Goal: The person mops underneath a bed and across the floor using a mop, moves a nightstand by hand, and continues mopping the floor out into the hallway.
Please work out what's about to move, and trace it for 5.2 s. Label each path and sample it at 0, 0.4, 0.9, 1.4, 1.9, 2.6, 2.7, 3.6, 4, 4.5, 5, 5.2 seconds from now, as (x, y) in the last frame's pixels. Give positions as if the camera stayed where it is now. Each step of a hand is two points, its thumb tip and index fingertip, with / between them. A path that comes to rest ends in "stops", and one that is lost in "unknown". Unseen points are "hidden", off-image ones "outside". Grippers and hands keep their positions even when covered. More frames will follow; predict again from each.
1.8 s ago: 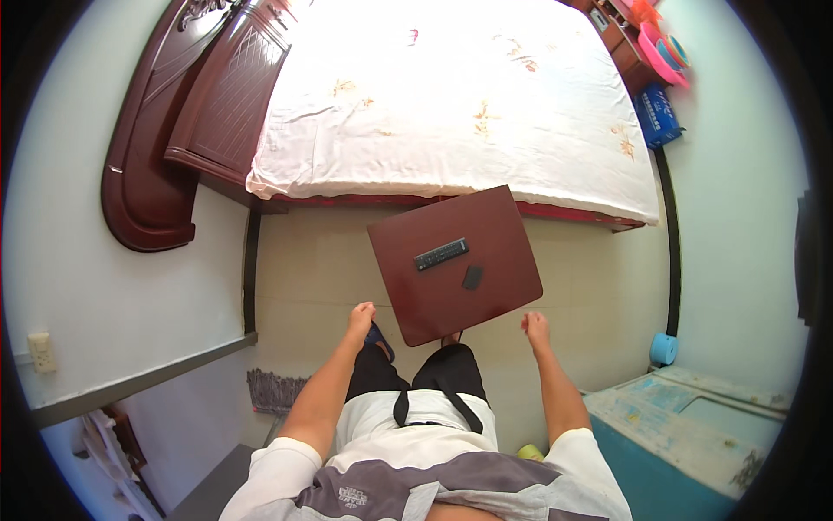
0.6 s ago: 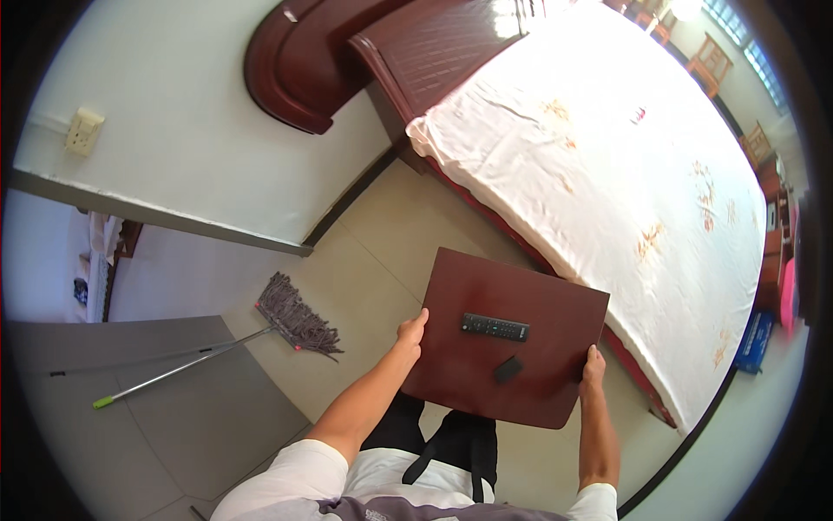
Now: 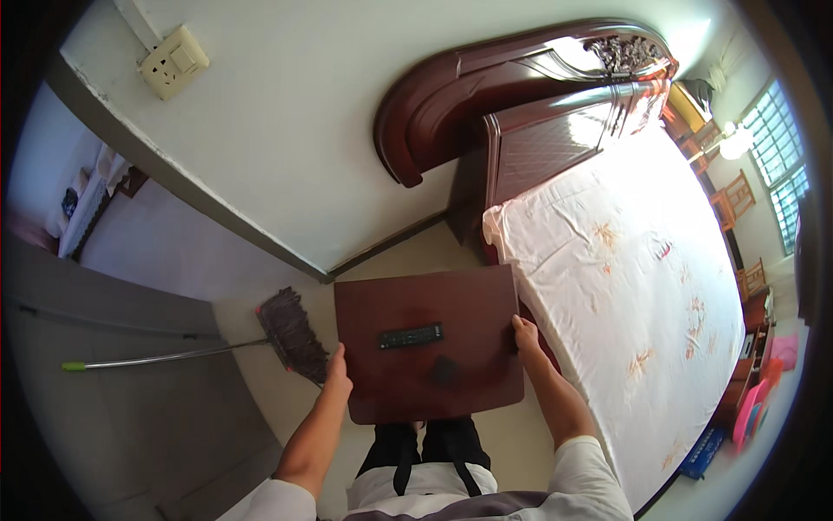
dark red wooden nightstand: (429, 345) (411, 289) (413, 265) (415, 262) (421, 261) (430, 257) stops
string mop with green-tipped metal handle: (247, 344) (247, 344) (247, 344) (247, 344) (247, 344) (247, 344) (247, 344) (239, 342) (244, 364) (349, 374) (437, 430) (446, 468)
left hand: (340, 344)/(346, 351) (332, 315)/(337, 325) (343, 302)/(343, 309) (349, 296)/(348, 304) (371, 289)/(363, 296) (180, 397)/(184, 395) (143, 390)/(145, 387) (163, 348)/(160, 357) (137, 435)/(134, 437) unknown
right hand: (514, 316)/(509, 319) (478, 248)/(479, 254) (481, 233)/(487, 231) (504, 282)/(494, 290) (517, 268)/(505, 271) (486, 383)/(485, 385) (470, 401)/(469, 401) (380, 431)/(381, 427) (283, 413)/(277, 410) (370, 432)/(365, 430) (458, 483)/(458, 481) (471, 503)/(470, 502)

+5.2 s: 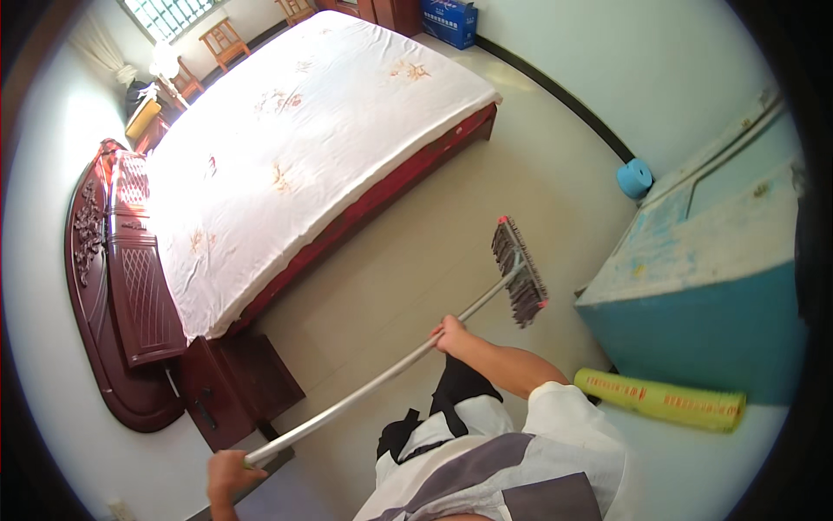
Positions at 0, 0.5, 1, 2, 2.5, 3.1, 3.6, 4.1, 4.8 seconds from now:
string mop with green-tipped metal handle: (442, 335) (488, 242) (483, 239) stops
left hand: (264, 480)/(246, 472) (429, 366)/(414, 359) (448, 335)/(440, 318) (442, 351)/(438, 332) (443, 354)/(439, 328) (404, 378)/(406, 374) (403, 409)/(399, 414) (415, 407)/(410, 413) (422, 389)/(418, 392)
right hand: (438, 325)/(438, 325) (470, 252)/(471, 254) (451, 290)/(447, 300) (454, 294)/(449, 305) (447, 308)/(439, 321) (435, 319)/(438, 322) stops

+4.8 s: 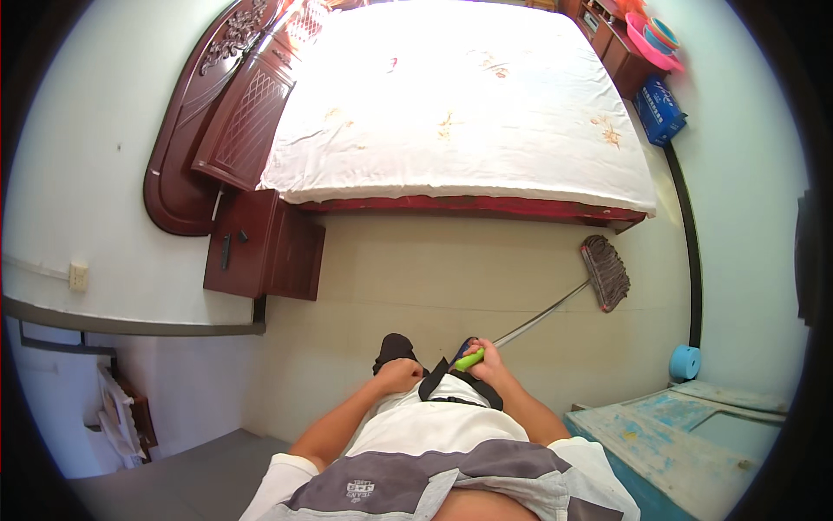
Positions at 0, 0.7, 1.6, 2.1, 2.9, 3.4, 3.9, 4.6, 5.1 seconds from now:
string mop with green-tipped metal handle: (557, 303) (553, 306) (497, 295) (526, 264) (514, 297) (530, 247) (513, 267) (508, 313) (491, 230)
left hand: (422, 382)/(417, 382) (375, 346)/(376, 347) (430, 202)/(445, 188) (441, 184)/(456, 170) (438, 184)/(452, 171) (436, 188)/(450, 173) (432, 187)/(448, 173) unknown
right hand: (476, 340)/(478, 343) (472, 356)/(472, 361) (392, 407)/(399, 410) (502, 289)/(514, 287) (417, 441)/(420, 442) (517, 273)/(528, 268) (482, 315)/(494, 312) (479, 421)/(484, 420) (485, 236)/(493, 235)

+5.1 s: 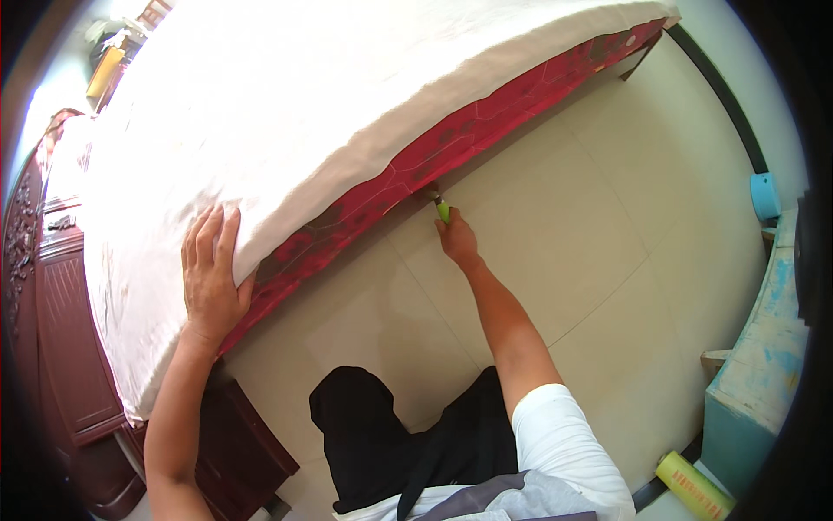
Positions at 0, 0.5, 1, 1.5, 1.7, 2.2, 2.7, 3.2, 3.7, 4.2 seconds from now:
string mop with green-tipped metal handle: (441, 206) (517, 303) (542, 311) (414, 226) (401, 231) (510, 306) (529, 309) (357, 265) (464, 286) (497, 324)
left hand: (241, 264)/(235, 212) (238, 259)/(231, 208) (243, 255)/(241, 204) (240, 261)/(231, 209) (246, 262)/(238, 209) (247, 255)/(239, 205) (248, 259)/(241, 208) (259, 261)/(251, 204) (265, 239)/(249, 195) (266, 236)/(253, 192)
right hand: (439, 224)/(449, 211) (559, 445)/(567, 435) (631, 464)/(636, 455) (413, 240)/(421, 223) (398, 237)/(406, 223) (583, 439)/(590, 428) (611, 427)/(619, 418) (352, 268)/(357, 256) (523, 371)/(529, 349) outside

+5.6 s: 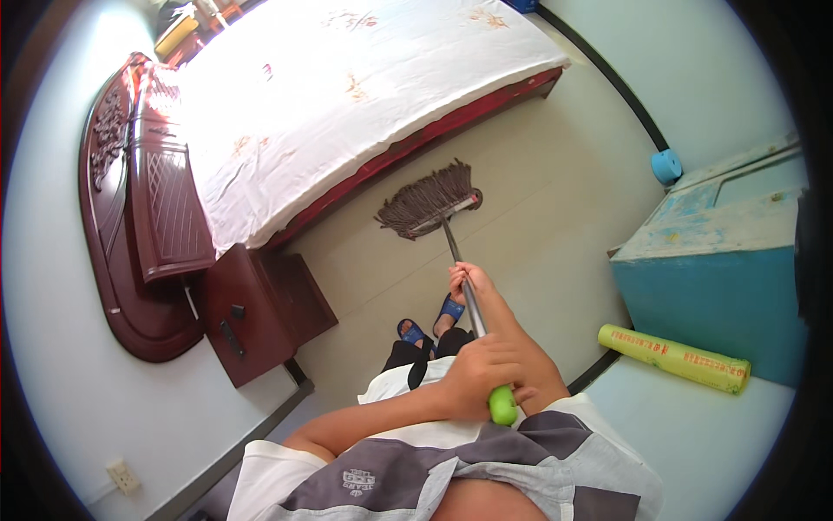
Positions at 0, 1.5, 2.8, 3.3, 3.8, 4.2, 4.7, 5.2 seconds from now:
string mop with green-tipped metal handle: (453, 247) (601, 197) (466, 346) (574, 309) (637, 196) (628, 200) (606, 329) (485, 385)
left hand: (527, 388)/(514, 384) (552, 302)/(559, 298) (421, 490)/(398, 482) outside (609, 271)/(611, 263) (598, 258)/(596, 252) (542, 457)/(529, 449) outside
right hand: (455, 263)/(456, 269) (564, 200)/(565, 205) (419, 337)/(424, 340) (495, 295)/(501, 301) (613, 209)/(604, 206) (555, 374)/(552, 375) (510, 305)/(499, 311) (445, 351)/(451, 356)

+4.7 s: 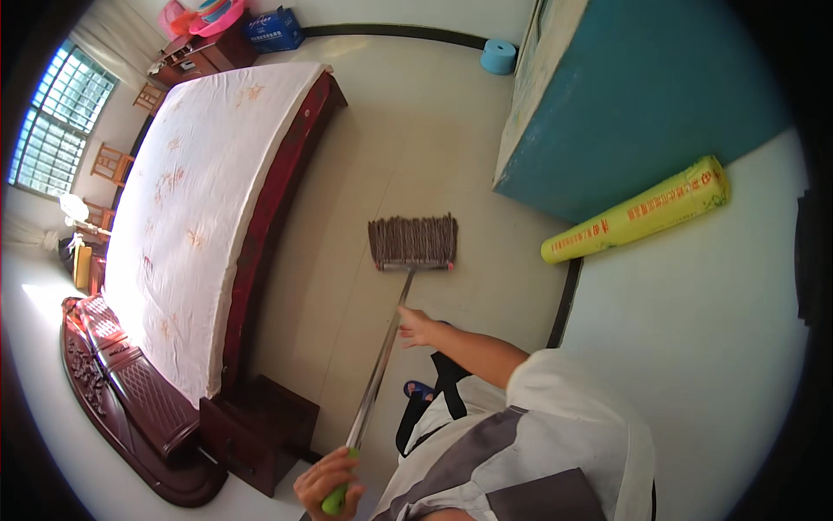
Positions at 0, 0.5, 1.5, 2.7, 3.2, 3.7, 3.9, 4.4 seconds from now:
string mop with green-tipped metal handle: (397, 315) (370, 413) (462, 311) (415, 407) (474, 363) (402, 443) (368, 463) (348, 449)
left hand: (364, 481)/(352, 475) outside (440, 454)/(430, 442) outside/(270, 520) (362, 482)/(364, 473) outside/(328, 520) outside outside
right hand: (399, 313)/(401, 322) (366, 390)/(371, 392) (462, 315)/(463, 318) (389, 415)/(389, 414) (473, 350)/(471, 354) (429, 398)/(427, 399) (398, 419)/(397, 423) (367, 428)/(362, 436)

